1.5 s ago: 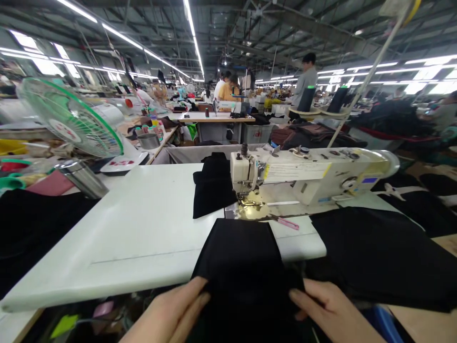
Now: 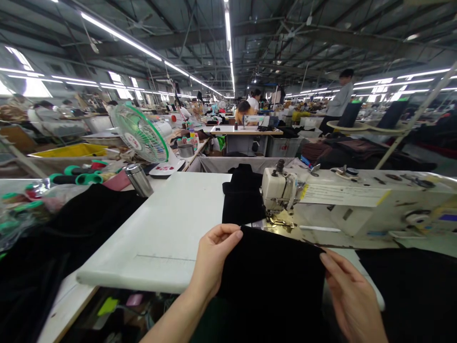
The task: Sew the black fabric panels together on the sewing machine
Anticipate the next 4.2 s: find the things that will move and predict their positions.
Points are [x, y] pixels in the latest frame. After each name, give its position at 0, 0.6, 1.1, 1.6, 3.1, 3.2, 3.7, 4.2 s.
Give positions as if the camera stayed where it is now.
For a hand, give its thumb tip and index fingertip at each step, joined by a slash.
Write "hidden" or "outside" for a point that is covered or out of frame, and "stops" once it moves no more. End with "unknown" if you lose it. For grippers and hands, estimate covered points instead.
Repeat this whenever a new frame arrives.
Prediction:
black fabric panel: [273, 281] [264, 273] [269, 271] [245, 256] [251, 231] [250, 226] [245, 206] [244, 198]
black fabric panel: [414, 291] [414, 291] [414, 291] [414, 291] [414, 291] [414, 291] [414, 291] outside
left hand: [244, 233]/[239, 232] [236, 229]/[223, 225] [239, 233]/[221, 232] [248, 205]/[238, 205] [274, 280]/[284, 281] [273, 269]/[281, 270] [267, 231]/[272, 236] [266, 229]/[273, 227]
right hand: [321, 256]/[322, 250] [313, 248]/[313, 248] [313, 246]/[315, 249] [289, 286]/[294, 285] [290, 275]/[277, 269] [287, 267]/[277, 262] [385, 275]/[390, 275] [429, 289]/[428, 295]

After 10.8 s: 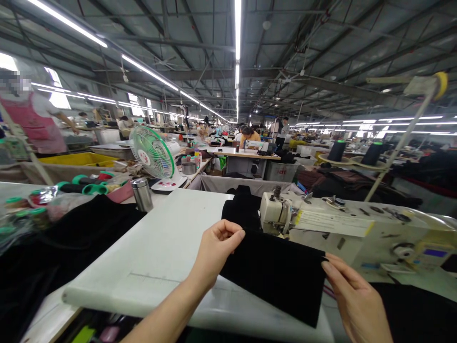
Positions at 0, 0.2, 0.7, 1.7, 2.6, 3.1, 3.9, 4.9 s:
black fabric panel: [277, 273] [278, 266] [272, 271] [242, 300] [244, 278] [248, 253] [244, 218] [244, 221]
black fabric panel: [418, 314] [418, 314] [418, 314] [418, 314] [418, 314] [418, 314] [418, 314] outside
left hand: [247, 233]/[242, 237] [246, 232]/[238, 234] [239, 238]/[226, 236] [264, 249]/[262, 248] [264, 238]/[263, 233] [265, 304]/[279, 302] [264, 245]/[268, 247] [290, 311]/[307, 300]
right hand: [323, 264]/[322, 259] [324, 264]/[324, 260] [321, 258]/[320, 260] [281, 337]/[280, 341] [288, 317]/[279, 312] [285, 300]/[274, 290] [277, 256]/[272, 253] [402, 329]/[396, 331]

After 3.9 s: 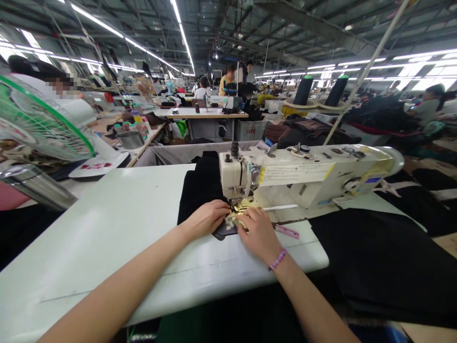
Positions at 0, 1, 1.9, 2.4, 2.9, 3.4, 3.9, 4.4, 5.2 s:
black fabric panel: [382, 259] [396, 254] [400, 259] [372, 287] outside [214, 257] [239, 142] [219, 295] [218, 271]
left hand: [227, 215]/[233, 216] [255, 272]/[270, 256] [335, 261]/[330, 241] [360, 278]/[336, 240] unknown
right hand: [242, 223]/[236, 221] [342, 250]/[338, 252] [357, 232]/[354, 233] unknown

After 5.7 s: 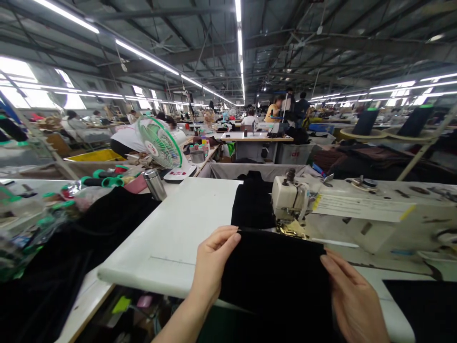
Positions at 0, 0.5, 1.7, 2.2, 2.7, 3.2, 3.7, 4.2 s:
black fabric panel: [277, 281] [279, 288] [294, 288] [270, 265] [261, 281] [261, 260] [265, 241] [259, 218]
left hand: [240, 236]/[242, 238] [244, 240]/[241, 241] [241, 239]/[218, 248] [240, 218]/[226, 225] [276, 236]/[274, 234] [276, 223]/[276, 219] [285, 282]/[291, 284] [279, 254]/[288, 256]
right hand: [322, 257]/[320, 252] [327, 260]/[330, 255] [328, 254]/[329, 249] [313, 292]/[320, 293] [305, 326]/[294, 322] [305, 300]/[293, 299] [304, 302]/[287, 287] [289, 255]/[283, 255]

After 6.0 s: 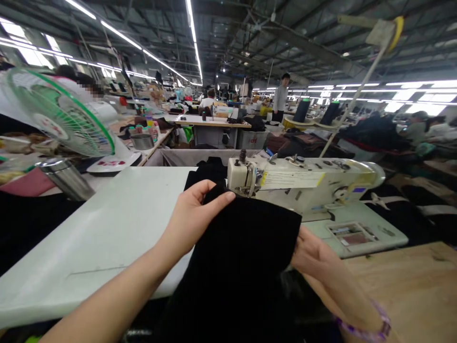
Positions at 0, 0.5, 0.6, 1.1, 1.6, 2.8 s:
black fabric panel: [239, 257] [246, 130] [235, 183] [225, 268] [226, 255] [234, 250]
right hand: [305, 243]/[277, 218] [391, 142]/[387, 123] [395, 204]/[391, 186] [260, 249]/[263, 259] [250, 224]/[250, 226] [276, 229]/[277, 229]

